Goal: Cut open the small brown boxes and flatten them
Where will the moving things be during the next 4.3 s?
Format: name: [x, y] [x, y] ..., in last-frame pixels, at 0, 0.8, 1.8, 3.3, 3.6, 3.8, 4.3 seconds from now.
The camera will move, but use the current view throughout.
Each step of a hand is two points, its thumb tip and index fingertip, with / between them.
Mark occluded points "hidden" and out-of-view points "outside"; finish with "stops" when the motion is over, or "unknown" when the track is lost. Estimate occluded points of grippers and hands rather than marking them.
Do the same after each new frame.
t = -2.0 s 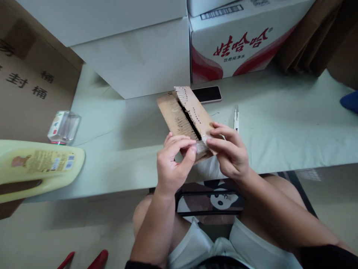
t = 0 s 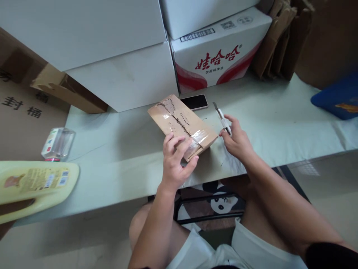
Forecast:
small brown cardboard box: [182, 126] [183, 125] [182, 124] [183, 126] [180, 127] [176, 126] [155, 128]
white utility knife: [223, 120] [232, 159] [221, 169] [233, 173] [252, 150] [227, 128] [220, 125]
left hand: [195, 156]/[193, 143] [199, 154]/[187, 146] [199, 154]/[194, 147] [199, 155]/[194, 145] [193, 155]/[190, 143] [185, 156]/[182, 144] [153, 159]/[136, 144]
right hand: [224, 133]/[222, 123] [254, 188]/[222, 170] [212, 191]/[212, 177] [228, 167]/[220, 170] [240, 151]/[234, 143] [219, 136]/[222, 124] [199, 147]/[198, 138]

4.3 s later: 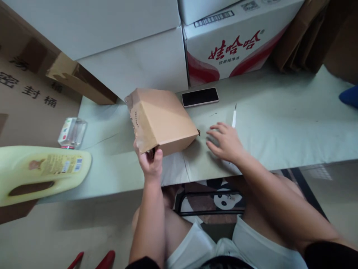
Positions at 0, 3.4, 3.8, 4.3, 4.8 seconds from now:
small brown cardboard box: [162, 121] outside hidden hidden hidden
stack of flattened brown boxes: [302, 37] [302, 37] [314, 2] outside [330, 0]
left hand: [160, 152]/[144, 136] [151, 134]/[152, 136] [157, 127]/[159, 129] [157, 126]/[158, 130] [155, 127]/[157, 131]
right hand: [206, 142]/[206, 133] outside [288, 63]/[342, 22] [302, 36]/[319, 30] [293, 52]/[316, 33]

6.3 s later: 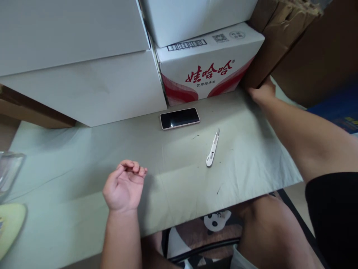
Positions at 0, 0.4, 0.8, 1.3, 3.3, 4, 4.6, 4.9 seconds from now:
small brown cardboard box: [31, 109] [31, 109] [31, 109] hidden [144, 161] [157, 174] [159, 176] [157, 181]
left hand: [124, 166]/[129, 168] [98, 184]/[108, 182] [30, 226]/[50, 212] [1, 241]/[20, 235] unknown
right hand: [244, 86]/[260, 79] [250, 107]/[257, 108] [116, 143]/[118, 139] unknown

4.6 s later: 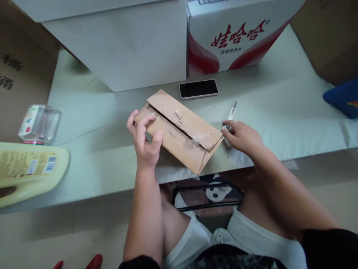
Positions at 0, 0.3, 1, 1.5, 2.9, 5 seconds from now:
white utility knife: [231, 117] [232, 117] [245, 132] [244, 171] [226, 173] [230, 120]
small brown cardboard box: [179, 130] [180, 130] [181, 131] [180, 127] [181, 129] [157, 125]
left hand: [159, 132]/[154, 119] [163, 138]/[154, 119] [193, 163]/[198, 145] [192, 163]/[197, 147] [193, 162]/[196, 148] [120, 146]/[144, 134]
right hand: [223, 129]/[224, 123] [228, 130]/[230, 128] [245, 160]/[251, 148] [246, 187]/[238, 182] [225, 181]/[220, 181] [198, 158]/[192, 142]

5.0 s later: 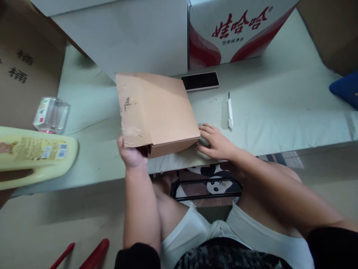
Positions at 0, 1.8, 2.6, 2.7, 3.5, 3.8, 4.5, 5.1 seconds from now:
small brown cardboard box: [157, 114] [187, 134] [199, 142] [199, 140] [197, 106] outside hidden hidden
right hand: [197, 148]/[191, 133] [240, 117]/[238, 128] [230, 119]/[223, 117] [228, 116]/[227, 101] [234, 131]/[235, 133] [348, 90]/[347, 103] [286, 46]/[307, 22] [212, 57]/[206, 38]

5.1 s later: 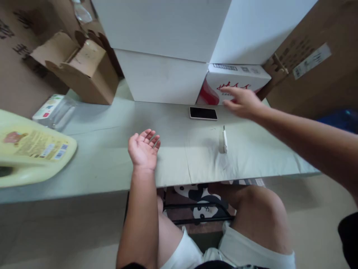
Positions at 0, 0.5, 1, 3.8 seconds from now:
small brown cardboard box: [81, 71] [81, 71] [107, 109] [193, 143]
left hand: [136, 133]/[148, 131] [105, 140]/[121, 134] [81, 160]/[84, 156] unknown
right hand: [222, 103]/[218, 91] [89, 89]/[80, 85] [126, 117]/[127, 117] [221, 150]/[212, 135]

